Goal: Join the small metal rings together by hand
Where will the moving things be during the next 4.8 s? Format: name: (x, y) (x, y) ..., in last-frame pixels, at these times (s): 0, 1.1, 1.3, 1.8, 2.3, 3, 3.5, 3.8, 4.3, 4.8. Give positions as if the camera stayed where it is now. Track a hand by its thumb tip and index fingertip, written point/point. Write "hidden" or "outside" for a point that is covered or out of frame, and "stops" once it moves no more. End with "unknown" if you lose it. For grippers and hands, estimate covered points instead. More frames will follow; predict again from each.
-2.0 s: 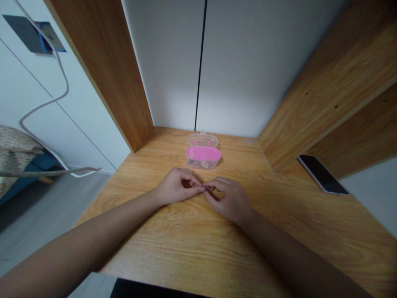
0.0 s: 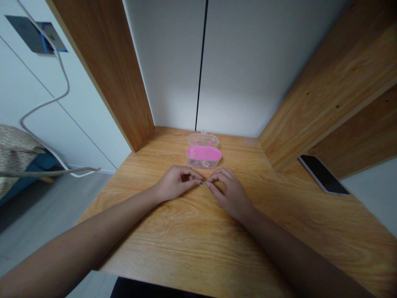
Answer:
small silver ring: (206, 183) (205, 184) (205, 183) (205, 184) (206, 184) (193, 161) (193, 159) (193, 157) stops
small silver ring: (202, 183) (204, 183) (204, 183) (205, 184) (205, 183) (193, 161) hidden hidden hidden hidden
left hand: (202, 182)/(203, 181) (204, 183)/(200, 180) (205, 183)/(200, 182) (205, 185)/(201, 182) (206, 186)/(204, 189) (193, 160)/(190, 165) (200, 151)/(197, 152) (197, 147)/(193, 147) (192, 177)/(185, 172) (190, 178)/(189, 179)
right hand: (209, 183)/(208, 184) (207, 189)/(206, 185) (206, 190)/(206, 182) (206, 188)/(202, 183) (208, 187)/(205, 184) (209, 186)/(207, 175) (210, 185)/(208, 176) (210, 185)/(207, 177) (211, 182)/(208, 177) (212, 181)/(208, 176)

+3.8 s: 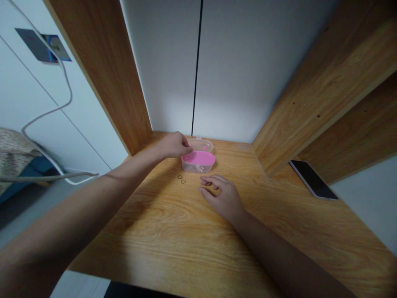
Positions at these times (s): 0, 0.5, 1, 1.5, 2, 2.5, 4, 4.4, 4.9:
small dark ring: (180, 177) hidden hidden hidden (198, 188) (198, 191) (199, 188) (198, 185) (197, 182)
small dark ring: (183, 181) hidden hidden hidden (198, 189) (198, 192) (199, 188) (198, 185) (200, 183)
left hand: (191, 152)/(188, 152) (186, 181)/(179, 176) (184, 182)/(183, 182) (195, 188)/(193, 191) (198, 188)/(196, 190) (198, 190)/(196, 189) (199, 191)/(197, 193) (198, 187)/(198, 189) (197, 185)/(197, 187)
right hand: (202, 188)/(200, 180) (204, 186)/(201, 180) (205, 184)/(202, 180) (200, 192)/(196, 183) (201, 190)/(199, 189) (200, 192)/(199, 190) (202, 190)/(200, 190) (201, 191)/(198, 183) (203, 187)/(201, 185)

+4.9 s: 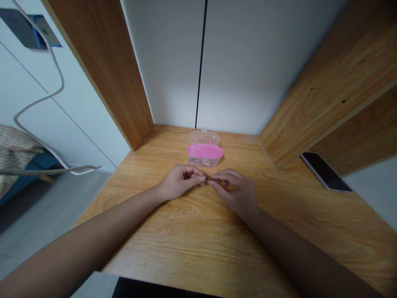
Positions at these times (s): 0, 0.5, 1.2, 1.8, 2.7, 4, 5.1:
small dark ring: (206, 177) (201, 166) (206, 178) (208, 180) (208, 181) (200, 166) (200, 153)
small dark ring: (210, 178) (218, 170) (209, 180) (209, 180) (210, 181) (201, 166) (200, 153)
left hand: (206, 180)/(205, 182) (201, 168)/(199, 172) (206, 181)/(206, 181) (206, 182)/(208, 188) (207, 184)/(210, 186) (197, 169)/(199, 167) (196, 153)/(184, 134)
right hand: (212, 181)/(210, 180) (219, 174)/(220, 172) (211, 184)/(210, 181) (211, 184)/(210, 181) (211, 185)/(209, 182) (212, 183)/(207, 174) (218, 175)/(223, 155)

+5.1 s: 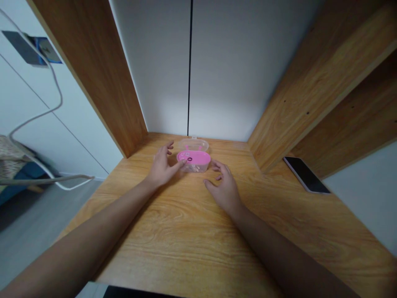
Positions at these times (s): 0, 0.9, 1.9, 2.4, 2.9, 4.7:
clear plastic box with pink tray: (194, 159) (201, 169) (198, 168) (198, 168) (199, 168) (258, 156)
small dark ring: (190, 159) (195, 170) (194, 168) (194, 167) (195, 168) hidden
small dark ring: (190, 159) (195, 170) (194, 168) (194, 167) (195, 168) hidden
left hand: (185, 159)/(175, 141) (193, 181)/(186, 151) (192, 180)/(194, 158) (192, 180)/(194, 157) (193, 179)/(194, 157) (218, 204)/(206, 199)
right hand: (207, 179)/(211, 161) (201, 181)/(230, 151) (204, 177)/(201, 166) (200, 179)/(201, 166) (201, 178)/(202, 167) (248, 156)/(279, 161)

